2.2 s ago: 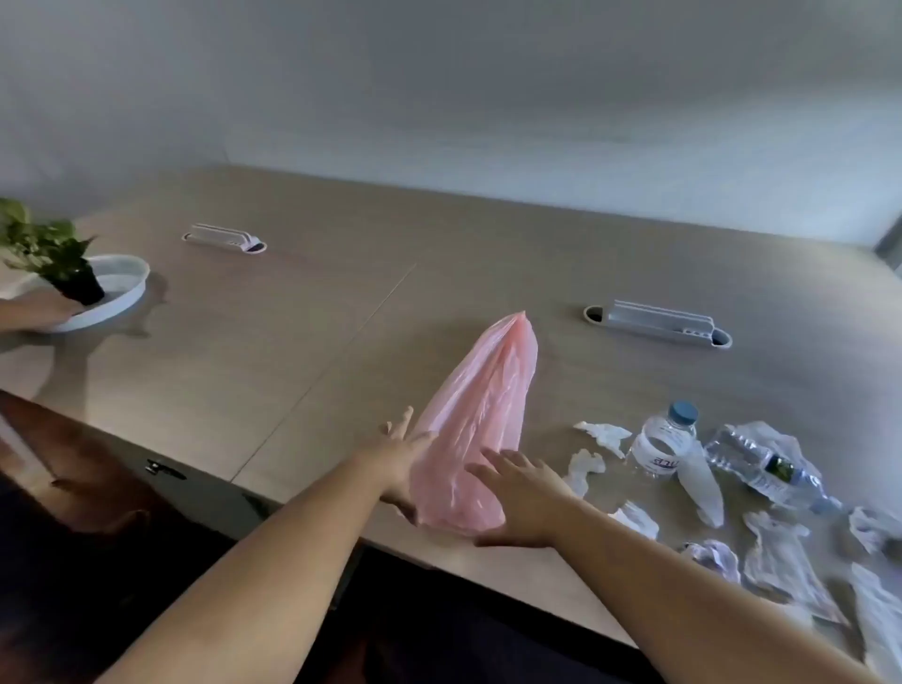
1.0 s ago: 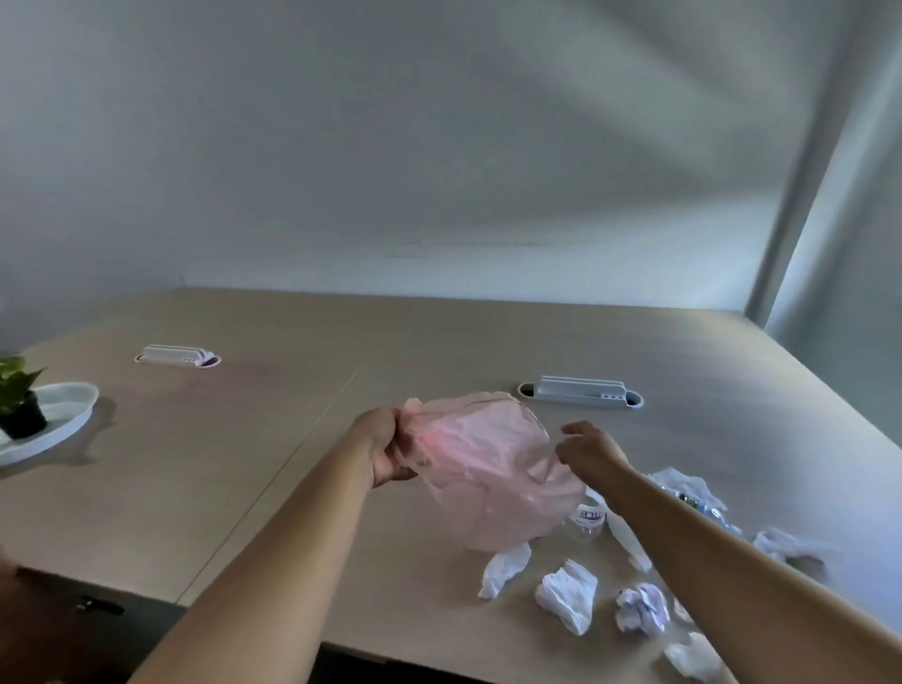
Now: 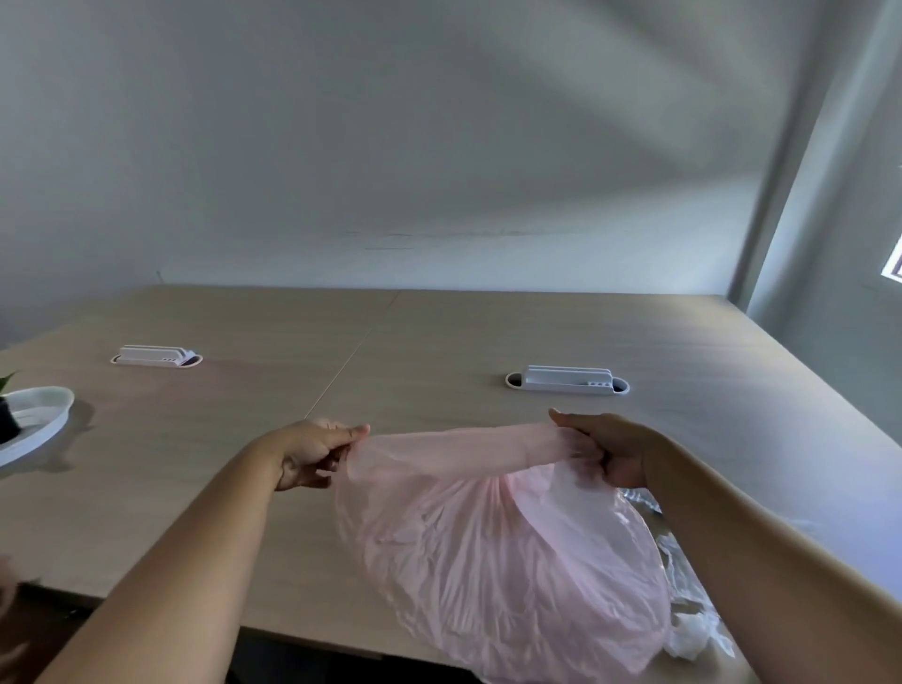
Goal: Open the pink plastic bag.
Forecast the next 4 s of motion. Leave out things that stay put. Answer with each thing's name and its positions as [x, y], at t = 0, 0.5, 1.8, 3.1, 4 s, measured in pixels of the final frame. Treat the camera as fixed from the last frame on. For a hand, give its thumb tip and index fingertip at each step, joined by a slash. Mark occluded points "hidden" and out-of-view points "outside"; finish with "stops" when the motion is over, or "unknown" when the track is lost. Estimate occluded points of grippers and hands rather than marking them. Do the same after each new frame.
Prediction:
pink plastic bag: [505, 543] [510, 545] [486, 518] [514, 566] [500, 502]
left hand: [372, 435]/[358, 452] [466, 442]/[473, 404] [504, 491]/[490, 454] [508, 515]/[490, 476] [400, 400]/[405, 406]
right hand: [541, 419]/[580, 434] [485, 388]/[497, 398] [521, 392]/[521, 419] [515, 391]/[532, 418] [582, 403]/[580, 424]

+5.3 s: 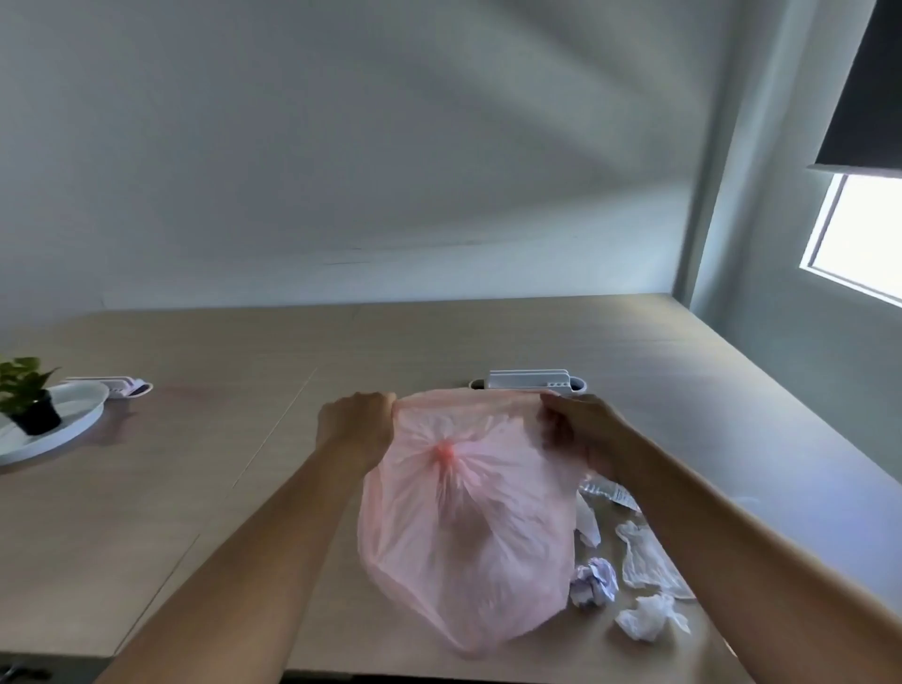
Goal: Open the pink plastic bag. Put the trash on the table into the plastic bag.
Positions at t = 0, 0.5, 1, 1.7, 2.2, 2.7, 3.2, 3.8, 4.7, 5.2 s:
pink plastic bag: [469, 515] [463, 573] [457, 545] [402, 470] [422, 483] [419, 480] [414, 477] [425, 468] [438, 469] [466, 479]
clear Sprite bottle with blue cap: [535, 498] [535, 498] [535, 498] [535, 498] [456, 454] [502, 519] stops
twisted white tissue: [500, 540] [500, 540] [500, 540] [500, 540] [500, 540] [500, 540] [498, 502] [484, 504] stops
crumpled white tissue: [531, 589] [531, 589] [531, 589] [531, 589] [531, 589] [531, 589] [531, 589] [531, 589] [481, 479] [487, 509]
long narrow white tissue: [586, 520] [586, 520] [586, 520] [586, 520] [586, 520] [586, 520] [586, 520] [586, 520] [586, 520] [568, 501]
left hand: [382, 401]/[387, 410] [457, 523]/[471, 463] [383, 429]/[397, 429] [351, 424]/[354, 365] [416, 454]/[408, 398] [415, 462]/[413, 415] [401, 471]/[406, 424] [434, 461]/[431, 399] [471, 481]/[475, 416] [471, 478]/[474, 418]
right hand: [540, 397]/[538, 408] [478, 422]/[477, 450] [509, 426]/[516, 442] [521, 465]/[517, 449] [481, 411]/[485, 420] [496, 469]/[492, 473] [515, 505]/[513, 501] [442, 504]/[435, 477] [470, 494]/[468, 474] [579, 522]/[565, 507]

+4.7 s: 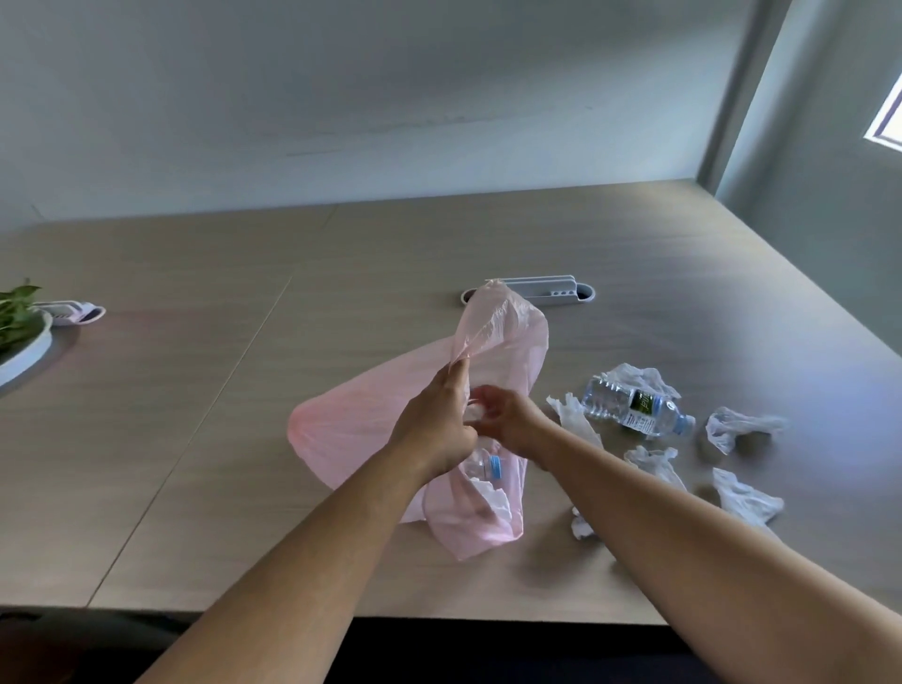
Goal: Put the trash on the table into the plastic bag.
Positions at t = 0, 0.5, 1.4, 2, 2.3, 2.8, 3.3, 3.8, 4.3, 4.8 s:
pink plastic bag: [423, 409] [458, 416] [461, 416] [451, 435] [445, 431] [458, 437] [457, 425] [461, 430] [494, 420] [487, 420]
crumpled white tissue: [475, 413] [483, 448] [483, 448] hidden hidden hidden hidden hidden hidden hidden
crumpled paper ball: [582, 525] [582, 525] [582, 525] [513, 422] hidden hidden hidden hidden hidden hidden
wrinkled white tissue: [655, 464] [655, 464] [655, 464] [655, 464] [655, 464] [649, 474] [508, 442] hidden hidden hidden
large white tissue: [747, 501] [747, 501] [747, 501] [747, 501] [747, 501] [747, 501] [747, 501] [747, 501] [708, 552] [531, 426]
left hand: [463, 421]/[466, 343] [464, 414]/[466, 343] [454, 422]/[462, 358] [459, 453]/[463, 386] [459, 445]/[464, 366] [505, 455]/[505, 379] [490, 433]/[485, 357] [504, 443]/[510, 364] [531, 425]/[541, 357] [512, 412]/[514, 346]
right hand: [463, 430]/[460, 406] [585, 449]/[570, 432] [540, 473]/[534, 436] [496, 425]/[503, 411] [505, 467]/[495, 423] [645, 564]/[631, 481] [507, 462]/[492, 437] [691, 464]/[660, 430] [699, 500]/[704, 498] [546, 416]/[535, 392]

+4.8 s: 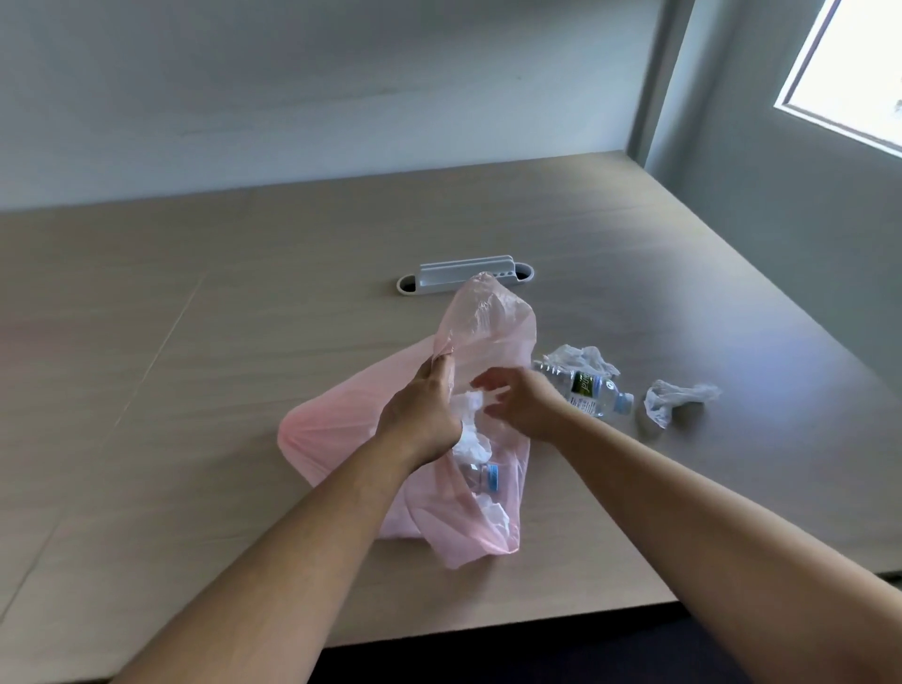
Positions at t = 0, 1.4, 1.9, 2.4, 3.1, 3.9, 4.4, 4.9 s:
pink plastic bag: [423, 423] [409, 417] [409, 420] [405, 409] [425, 420] [416, 421] [416, 433] [406, 433]
rumpled white tissue: [581, 360] [581, 360] [566, 392] hidden hidden hidden hidden hidden
bent white tissue: [675, 399] [675, 399] [675, 399] [675, 399] [684, 391] [456, 405] [402, 462] [402, 462]
left hand: [448, 412]/[447, 340] [442, 401]/[445, 341] [435, 418]/[446, 348] [449, 407]/[451, 332] [482, 424]/[493, 359] [432, 414]/[433, 337] [376, 441]/[365, 387] [329, 443]/[329, 390]
right hand: [487, 410]/[474, 385] [506, 371]/[516, 381] [571, 395]/[569, 403] [445, 416]/[431, 419] [649, 421]/[643, 383] [473, 411]/[450, 398] [525, 454]/[499, 449] [476, 462]/[473, 459]

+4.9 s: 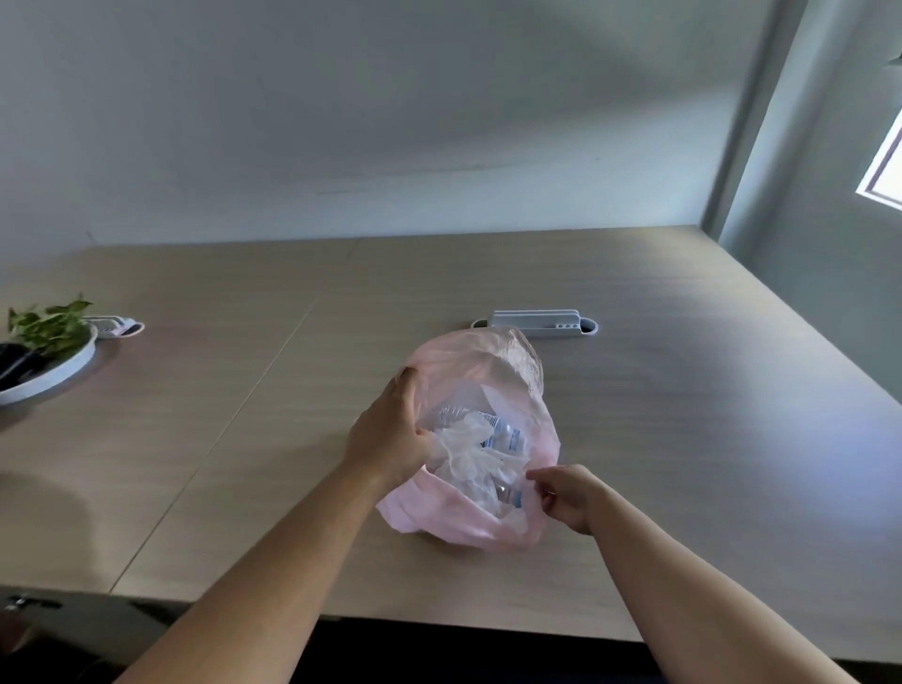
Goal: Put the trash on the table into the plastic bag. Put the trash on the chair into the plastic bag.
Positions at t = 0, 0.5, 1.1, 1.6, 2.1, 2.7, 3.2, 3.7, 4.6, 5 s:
pink plastic bag: [472, 440] [495, 369] [558, 364] [556, 403] [554, 388] [563, 436] [583, 438] [570, 446] stops
left hand: [416, 431]/[421, 390] [402, 392]/[386, 326] [467, 380]/[437, 311] [477, 422]/[473, 345] [445, 381]/[440, 307] [458, 458]/[471, 386] [460, 516]/[484, 433] outside unknown
right hand: [528, 482]/[526, 480] [616, 306]/[597, 268] [698, 289]/[685, 232] [674, 391]/[657, 349] [726, 391]/[717, 324] [665, 450]/[670, 418] [688, 503]/[688, 467] outside unknown

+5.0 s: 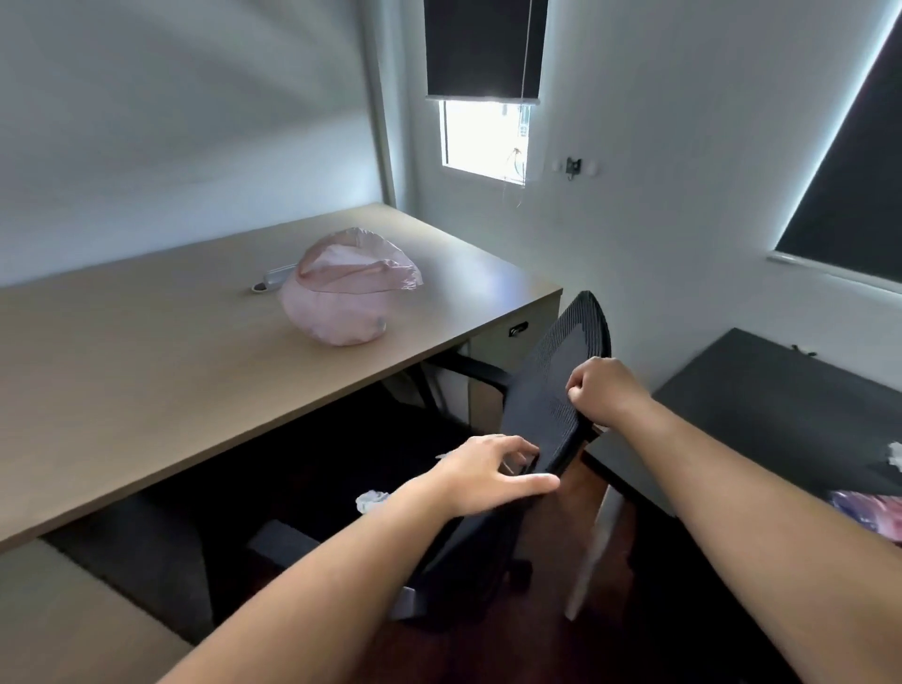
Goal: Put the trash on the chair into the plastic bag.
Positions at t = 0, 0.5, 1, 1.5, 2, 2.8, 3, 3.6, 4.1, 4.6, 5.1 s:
black mesh office chair: [500, 472] [544, 537] [544, 537] [544, 537] [544, 537] [544, 537] [544, 537] [544, 537] [544, 537] [549, 478] [517, 468]
small crumpled white tissue: [372, 502] [372, 502] [415, 532] [420, 528] [446, 545] [405, 377] [369, 280] hidden hidden hidden hidden
oblong white tissue: hidden [445, 502] [445, 502] [445, 502] [459, 505] [405, 357] [358, 267] hidden hidden hidden hidden
pointed crumpled white tissue: hidden [424, 507] [452, 550] [470, 566] hidden hidden hidden hidden hidden hidden hidden
forked white tissue: hidden [482, 472] [482, 472] [482, 472] [479, 470] [447, 352] [416, 271] hidden hidden hidden hidden
left hand: [552, 478]/[539, 455] [400, 451]/[402, 429] [406, 535]/[421, 508] [413, 513]/[419, 510] [445, 520]/[463, 506] [399, 374]/[405, 373] [360, 288]/[367, 283] [335, 272]/[344, 268] [350, 257]/[355, 253] [572, 397]/[548, 394] [579, 497]/[580, 446]
right hand: [578, 387]/[565, 395] [459, 417]/[455, 425] [450, 542]/[467, 524] [481, 540]/[477, 543] [480, 493]/[488, 486] [457, 353]/[456, 355] [421, 274]/[422, 273] [372, 258]/[365, 253] [406, 244]/[398, 243] [599, 309]/[584, 312] [609, 386]/[591, 400]

